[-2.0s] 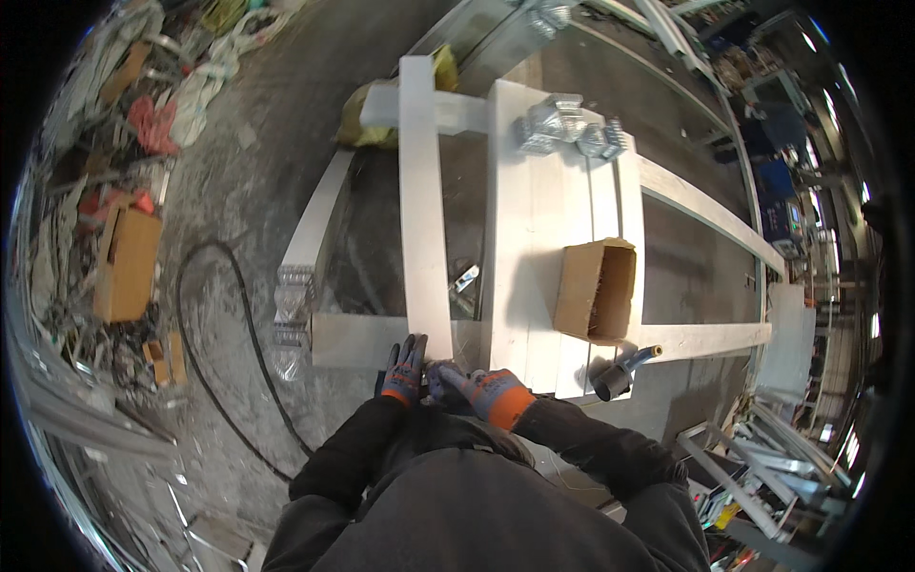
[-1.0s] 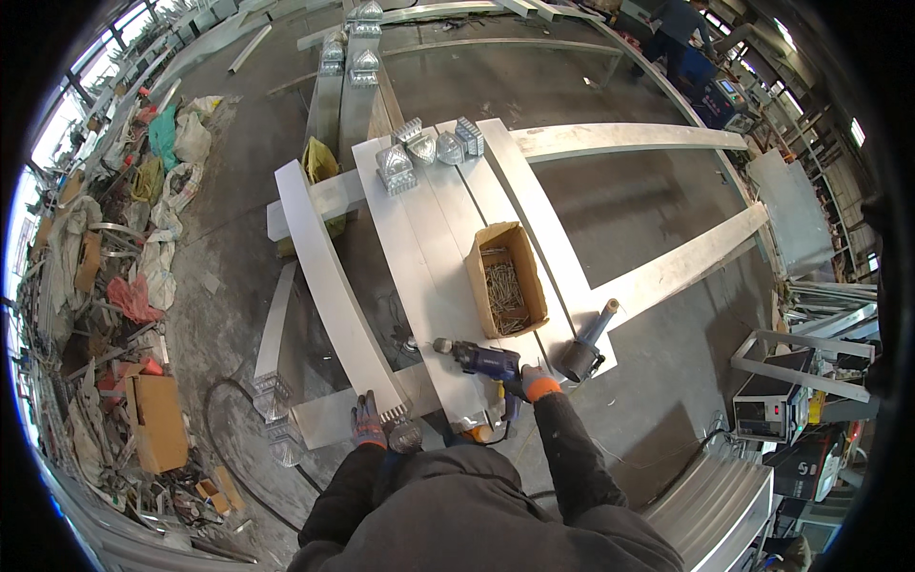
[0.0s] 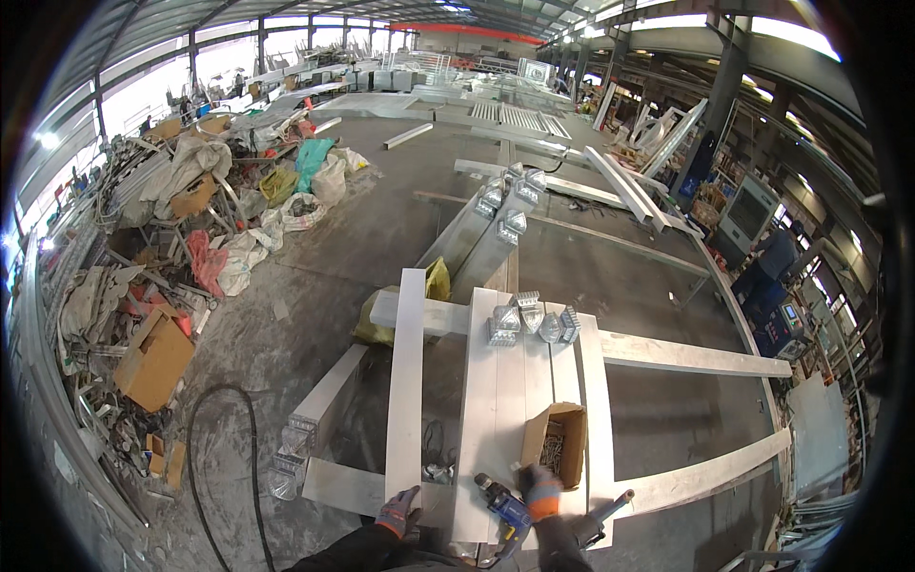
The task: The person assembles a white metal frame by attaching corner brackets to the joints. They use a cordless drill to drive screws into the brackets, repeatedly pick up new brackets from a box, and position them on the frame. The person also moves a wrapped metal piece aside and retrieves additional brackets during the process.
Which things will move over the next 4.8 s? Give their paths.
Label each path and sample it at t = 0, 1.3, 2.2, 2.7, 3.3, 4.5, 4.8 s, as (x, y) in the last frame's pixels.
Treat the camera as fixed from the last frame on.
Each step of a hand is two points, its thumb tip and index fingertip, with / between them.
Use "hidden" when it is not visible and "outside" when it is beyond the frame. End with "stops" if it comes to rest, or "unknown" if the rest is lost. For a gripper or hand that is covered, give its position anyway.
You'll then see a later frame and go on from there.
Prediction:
blue and black pneumatic rivet gun: (600, 518) (600, 518) (592, 524) (488, 551) (441, 546) (428, 526) (431, 523)
square metal post with finial cap: (406, 386) (405, 404) (405, 401) (408, 402) (407, 406) (405, 396) (406, 393)
left hand: (423, 512)/(417, 489) (394, 512)/(394, 509) (384, 526)/(396, 511) (390, 518)/(398, 504) (407, 527)/(416, 512) (424, 514)/(422, 506) (423, 518)/(419, 503)
right hand: (523, 481)/(525, 471) (488, 554)/(487, 555) (614, 503)/(608, 506) (485, 551)/(489, 541) (438, 543)/(447, 536) (432, 527)/(426, 511) (433, 527)/(429, 511)

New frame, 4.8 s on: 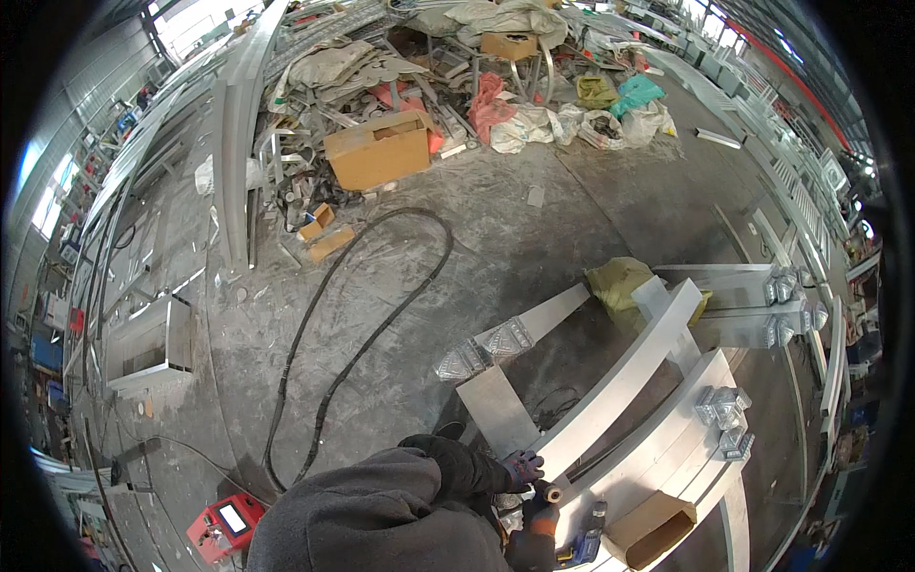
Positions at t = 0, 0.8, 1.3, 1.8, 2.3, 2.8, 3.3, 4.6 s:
blue and black pneumatic rivet gun: (538, 505) (545, 550) outside outside outside stops
square metal post with finial cap: (620, 388) (619, 390) (613, 386) (596, 378) (608, 386) (605, 386) (605, 386) (526, 282)
left hand: (526, 487)/(537, 475) (516, 504)/(522, 502) (526, 455)/(526, 454) (481, 438)/(488, 459) (497, 487)/(502, 475) (490, 465)/(494, 466) (490, 464)/(494, 459) (496, 287)/(476, 310)
right hand: (524, 500)/(535, 485) (533, 547)/(535, 545) outside (634, 570)/(623, 569) outside (556, 566)/outside (555, 515)/(564, 507) (538, 319)/(519, 318)

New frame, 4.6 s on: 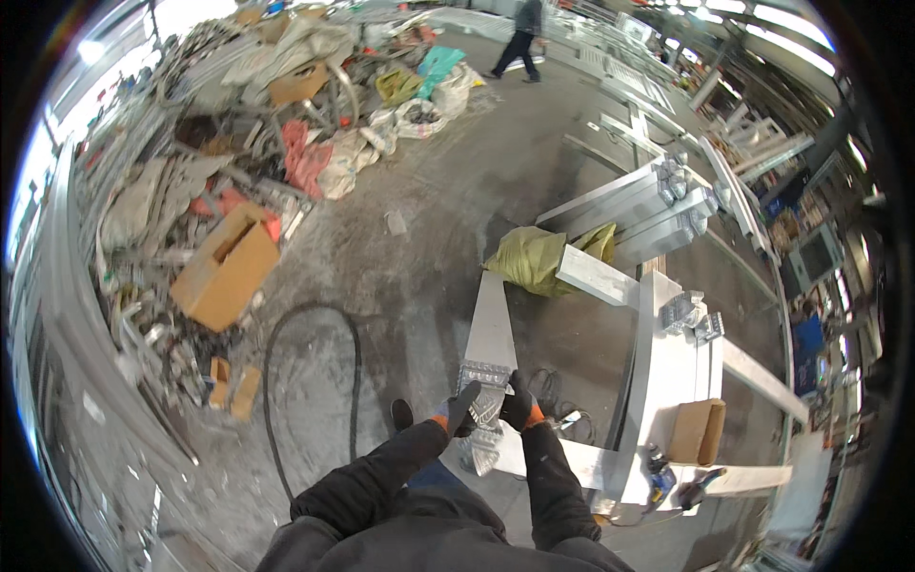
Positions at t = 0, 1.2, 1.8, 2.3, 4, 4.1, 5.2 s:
square metal post with finial cap: (489, 350) (412, 192) (494, 112) (526, 105) (539, 91) (542, 92) (634, 148)
square metal post with finial cap: (495, 348) (495, 348) (531, 215) (515, 163) (607, 140) (610, 143) (629, 175)
left hand: (477, 382)/(474, 412) (374, 145)/(370, 157) (503, 97)/(501, 95) (533, 99)/(530, 94) (546, 85)/(542, 83) (549, 86)/(545, 84) (661, 148)/(656, 150)
right hand: (518, 372)/(496, 377) (551, 341)/(552, 353) (560, 181)/(569, 184) (561, 137)/(565, 139) (623, 130)/(632, 133) (624, 131)/(633, 135) (529, 197)/(525, 198)

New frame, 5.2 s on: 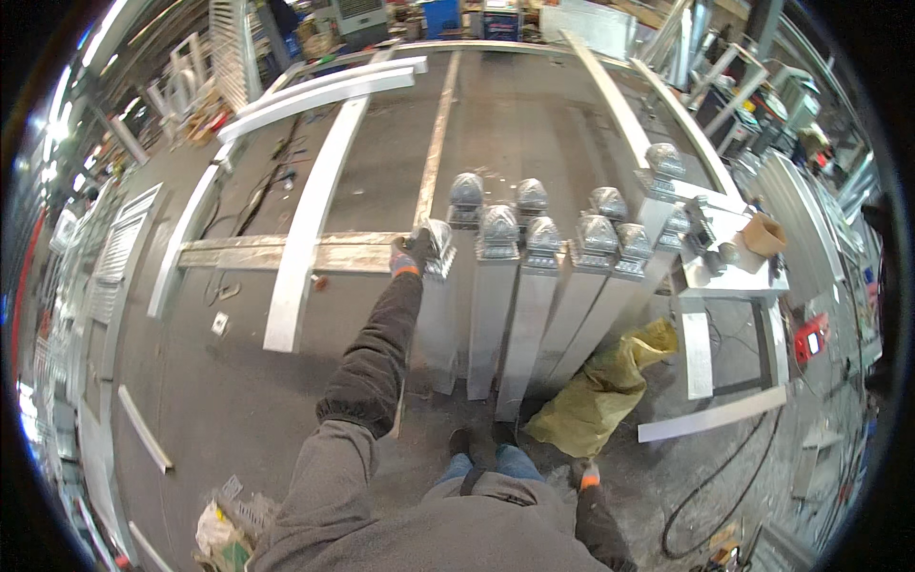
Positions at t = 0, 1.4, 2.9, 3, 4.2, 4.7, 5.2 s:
square metal post with finial cap: (713, 415) (713, 415) (713, 415) (727, 417) (502, 406) (461, 362) (461, 362)
left hand: (429, 233)/(406, 241) (553, 476)/(545, 476) (678, 498)/(665, 502) (690, 479)/(677, 476) (611, 557)/(615, 556) (596, 552)/(600, 553) (561, 516)/(558, 519)
right hand: (577, 461)/(569, 464) (639, 533)/(637, 531) (785, 391)/(785, 384) (788, 403)/(785, 397) (539, 386)/(530, 345) (550, 364)/(542, 366) (705, 488)/(701, 492)

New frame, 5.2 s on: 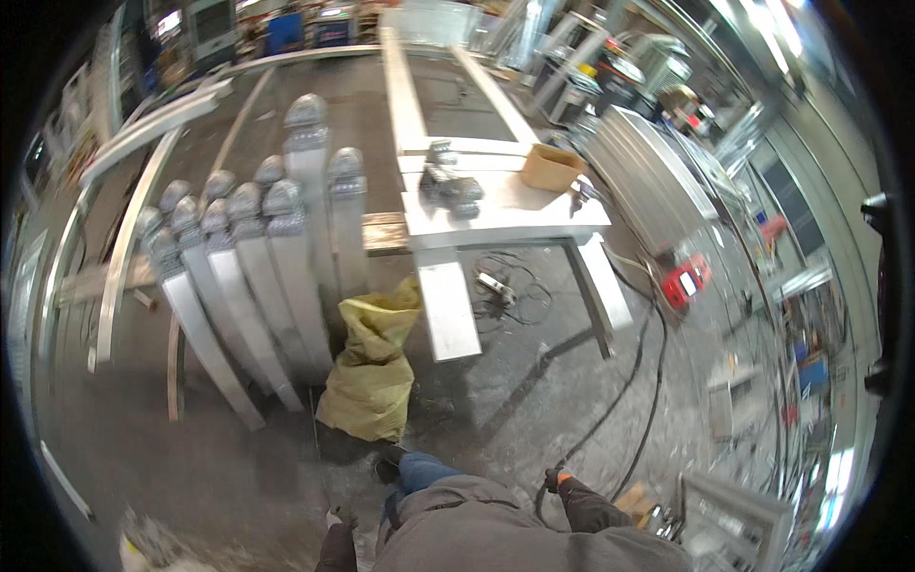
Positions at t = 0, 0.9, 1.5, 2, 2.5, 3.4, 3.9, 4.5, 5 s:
blue and black pneumatic rivet gun: (586, 186) (586, 186) (586, 186) (586, 186) (586, 186) (558, 152) (553, 151) (570, 156) (570, 156)
plain square metal tube: (508, 229) (508, 229) (508, 229) (508, 229) (508, 229) (508, 229) (508, 229) (508, 229) (506, 249)
silver ornamental post cap: (462, 197) (462, 197) (462, 197) (462, 197) (462, 197) (462, 197) (457, 205) (526, 179) (526, 179)
left hand: (342, 501)/(344, 504) (684, 404)/(690, 392) (767, 309)/(776, 298) (664, 269)/(656, 263) (609, 263)/(599, 263) (507, 243)/(495, 256) (466, 202)/(442, 204) (545, 203)/(527, 205) (590, 242)/(587, 250)
right hand: (534, 462)/(532, 466) (611, 476)/(605, 479) (659, 433)/(655, 436) (670, 326)/(669, 329) (613, 216)/(609, 210) (553, 159)/(547, 158) (554, 158)/(549, 157) (587, 201)/(586, 197) (573, 184)/(577, 190)

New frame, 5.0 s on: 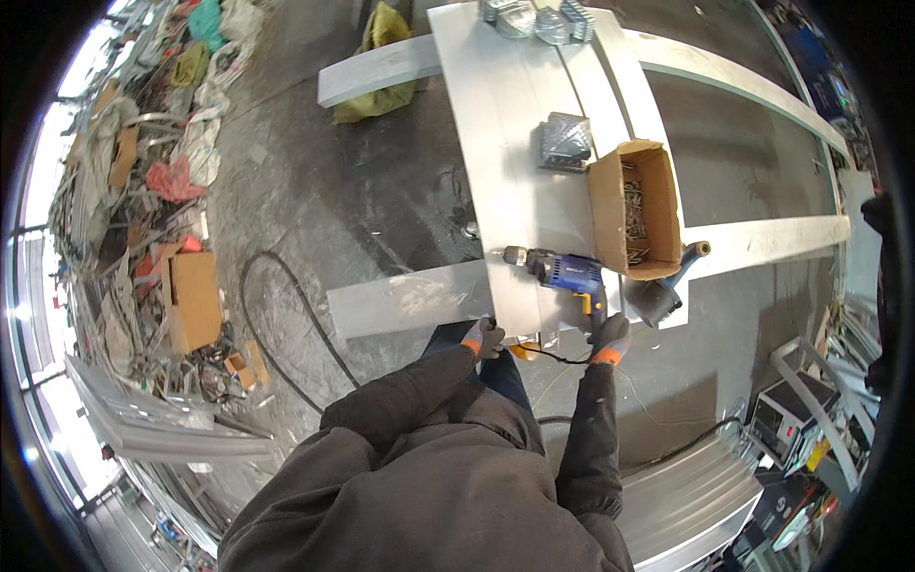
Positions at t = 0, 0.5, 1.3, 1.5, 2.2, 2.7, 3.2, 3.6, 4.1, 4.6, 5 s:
plain square metal tube: (483, 164) (489, 164) (483, 163) (433, 170) (387, 191) (393, 199) (389, 193) (386, 196) (380, 191) (387, 189) (388, 176)
silver ornamental post cap: (566, 142) (566, 142) (566, 142) (566, 142) (520, 265) (494, 354) (500, 349) (485, 352) (477, 349) (489, 344) (498, 330)
left hand: (506, 329)/(501, 329) (430, 227)/(431, 226) (480, 206)/(469, 201) (444, 206)/(416, 203) (398, 207)/(386, 216) (373, 179)/(397, 187) (374, 177)/(400, 181) (372, 180)/(393, 188) (368, 169)/(385, 174) (375, 173)/(394, 181) (387, 172)/(397, 173)
right hand: (619, 313)/(607, 322) (589, 311)/(616, 305) (567, 283)/(592, 268) (558, 189)/(593, 154) (530, 292)/(565, 264) (494, 379)/(520, 363) (497, 369)/(527, 359) (486, 373)/(509, 358) (476, 372)/(499, 360) (488, 367)/(513, 353) (491, 351)/(522, 347)

